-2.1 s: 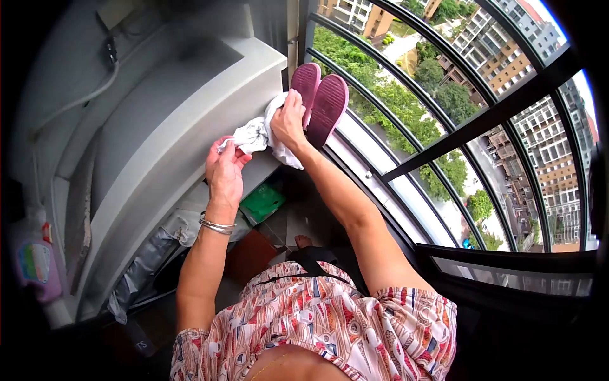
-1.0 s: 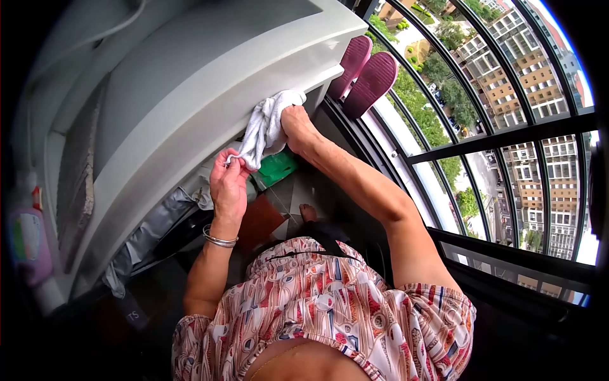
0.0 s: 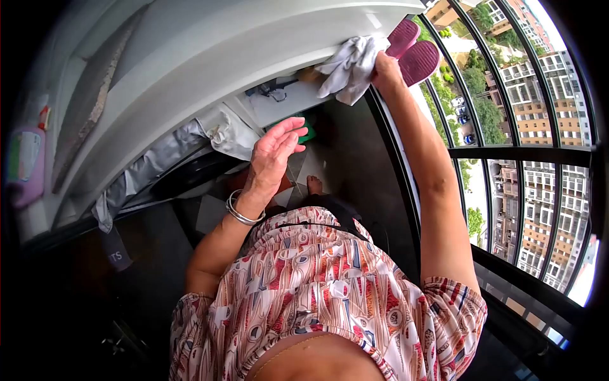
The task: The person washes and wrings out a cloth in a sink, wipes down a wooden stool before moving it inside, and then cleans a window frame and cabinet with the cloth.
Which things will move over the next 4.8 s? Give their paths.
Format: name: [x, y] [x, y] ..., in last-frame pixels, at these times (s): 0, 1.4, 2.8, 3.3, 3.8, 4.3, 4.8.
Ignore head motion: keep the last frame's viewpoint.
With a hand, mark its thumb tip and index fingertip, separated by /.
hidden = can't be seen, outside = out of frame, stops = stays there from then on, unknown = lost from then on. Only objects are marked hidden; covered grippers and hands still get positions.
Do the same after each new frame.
white cloth: [350, 69] [145, 170] [207, 237] [297, 180] [290, 155] [319, 139] [297, 138]
reddish-brown wooden stool: [262, 188] [262, 188] [262, 188] [262, 188] [296, 156] [298, 156] [298, 161]
left hand: [293, 133]/[301, 123] [136, 196]/[126, 178] [182, 239]/[187, 231] [258, 188]/[259, 185] [268, 158]/[274, 163] [278, 156]/[278, 161] [275, 161]/[277, 167]
right hand: [370, 47]/[360, 48] [156, 129]/[156, 115] [215, 226]/[209, 218] [307, 176]/[298, 168] [279, 176]/[278, 162] [312, 143]/[319, 136] [292, 146]/[293, 139]

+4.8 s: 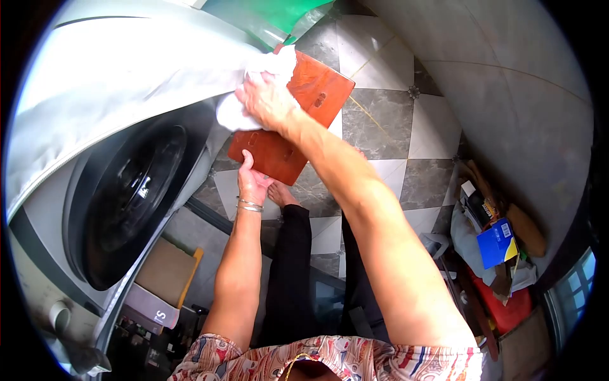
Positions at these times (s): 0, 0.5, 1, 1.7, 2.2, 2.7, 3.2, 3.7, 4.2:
white cloth: [255, 88] [298, 99] [280, 89] [293, 140] [279, 173] [278, 164] [365, 196] [369, 147] [247, 209]
reddish-brown wooden stool: [292, 117] [286, 115] [286, 125] [287, 116] [286, 122] [291, 121] [316, 164] [248, 215] [204, 296]
left hand: [245, 150]/[261, 148] [246, 151]/[263, 148] [236, 157]/[258, 150] [233, 133]/[220, 121] [226, 126]/[239, 127] [221, 124]/[244, 120] [300, 179]/[292, 161] [247, 229]/[233, 207] [220, 303]/[216, 296]
right hand: [254, 109]/[247, 96] [283, 129]/[281, 103] [281, 77]/[274, 59] [300, 133]/[300, 111] [287, 166]/[273, 140] [261, 182]/[249, 166] [374, 199]/[360, 186] [362, 143]/[352, 135] [237, 214]/[239, 203]

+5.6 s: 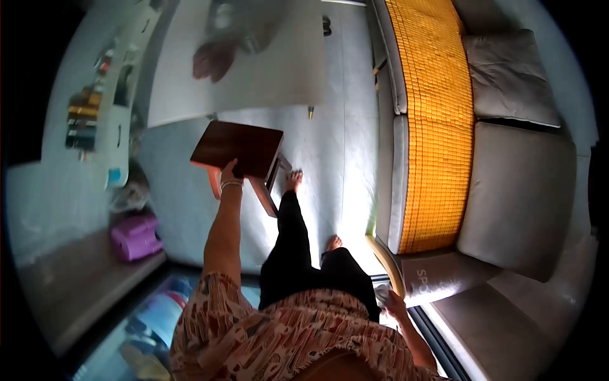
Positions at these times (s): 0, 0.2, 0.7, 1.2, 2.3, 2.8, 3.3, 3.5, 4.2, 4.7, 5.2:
white cloth: [383, 296] [378, 286] [367, 255] [351, 267] [364, 308] [357, 360] outside outside outside outside outside
reddish-brown wooden stool: [238, 150] [244, 138] hidden hidden hidden hidden hidden hidden hidden hidden hidden
left hand: [235, 160]/[232, 155] [236, 132]/[236, 131] [241, 120]/[242, 119] [289, 172]/[289, 174] outside unknown
right hand: [383, 304]/[386, 292] [379, 294]/[382, 280] [370, 266]/[375, 251] [348, 271]/[354, 262] [355, 309]/[360, 303] [352, 361]/[358, 358] outside/[325, 380] outside outside outside outside

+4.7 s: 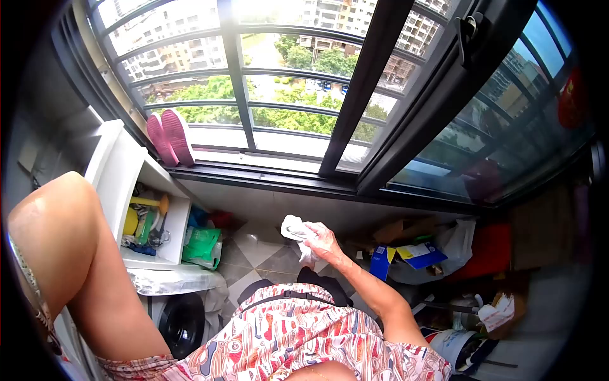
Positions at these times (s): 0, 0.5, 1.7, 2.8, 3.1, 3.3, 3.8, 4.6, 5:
white cloth: [298, 234] [296, 208] [347, 152] [256, 155] [316, 164] [339, 163] [221, 147] [206, 149] [227, 166]
right hand: [307, 241]/[305, 224] [304, 211]/[299, 199] [360, 147]/[358, 139] [263, 153]/[265, 144] [324, 163]/[323, 155] [344, 161]/[344, 155] [296, 190]/[296, 186] [298, 187]/[302, 179] [299, 187]/[302, 179]

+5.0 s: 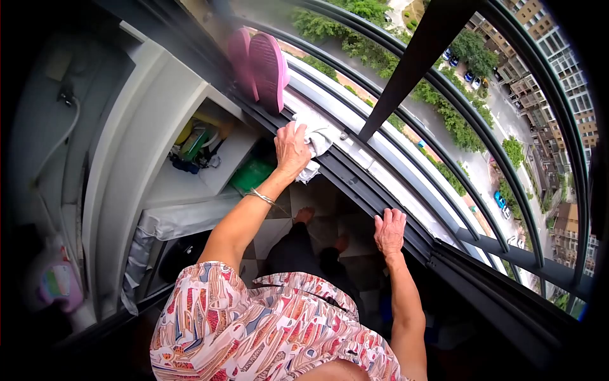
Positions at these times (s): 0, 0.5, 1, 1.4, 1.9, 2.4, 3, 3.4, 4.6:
white cloth: [312, 147] [335, 155] [267, 151] [242, 122] [277, 138] [381, 223] [324, 152] [321, 145] [345, 133]
left hand: [310, 142]/[308, 129] [349, 168]/[343, 153] [261, 153]/[265, 140] [254, 121]/[252, 115] [280, 140]/[279, 133] [389, 241]/[392, 233] [329, 151]/[313, 125] [331, 148]/[314, 129] [350, 147]/[344, 137]
right hand: [377, 218]/[386, 211] [377, 217]/[386, 210] [379, 217]/[386, 209] [379, 217]/[387, 209] [377, 216]/[386, 208] [400, 223]/[402, 216] [406, 234]/[403, 233] [398, 230]/[400, 229] [398, 232]/[400, 232]

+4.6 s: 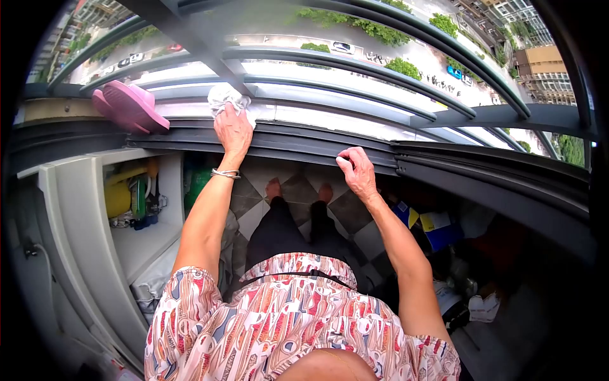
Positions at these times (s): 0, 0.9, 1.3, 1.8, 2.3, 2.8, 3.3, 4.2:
white cloth: [230, 103] [330, 126] [264, 120] [381, 144] [243, 129] [283, 140] [272, 155] [188, 143]
left hand: [244, 112]/[232, 107] [311, 137]/[323, 125] [265, 143]/[262, 122] [380, 168]/[392, 155] [219, 153]/[227, 137] [288, 164]/[289, 146] [236, 153]/[236, 137] [174, 147]/[166, 146]
right hand: [340, 160]/[343, 158] [380, 176]/[381, 169] [378, 189]/[378, 183] [394, 198]/[393, 193] [374, 185]/[373, 179] [354, 181]/[352, 174] [300, 130]/[303, 133] [206, 159]/[209, 152]

